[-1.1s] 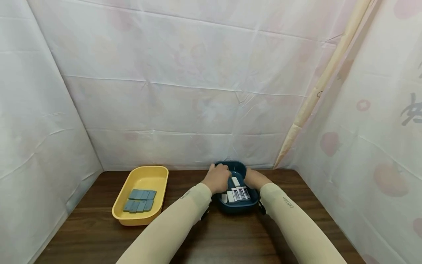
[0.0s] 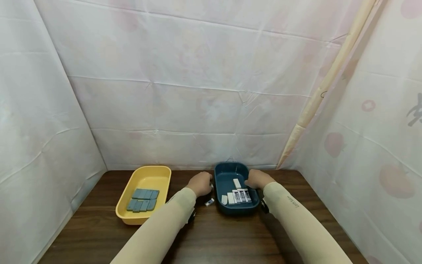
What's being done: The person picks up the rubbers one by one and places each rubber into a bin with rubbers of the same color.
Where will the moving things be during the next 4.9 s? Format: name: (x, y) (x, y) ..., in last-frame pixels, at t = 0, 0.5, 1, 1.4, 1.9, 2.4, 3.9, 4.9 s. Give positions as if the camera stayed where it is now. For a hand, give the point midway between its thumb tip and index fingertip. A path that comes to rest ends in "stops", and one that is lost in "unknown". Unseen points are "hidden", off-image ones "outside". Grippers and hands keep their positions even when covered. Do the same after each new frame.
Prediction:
small white rubber: hidden hidden (209, 178) (218, 171) hidden hidden (233, 186) (233, 186)
left hand: (210, 187) (209, 189) (206, 181) (218, 174) (230, 185) (230, 187) (210, 192) (206, 203)
right hand: (248, 186) (246, 174) (249, 176) stops

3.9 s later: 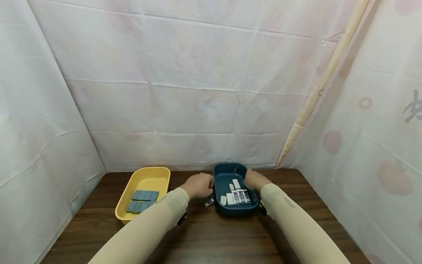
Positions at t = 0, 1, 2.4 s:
left hand: (209, 192) (205, 203) (224, 188)

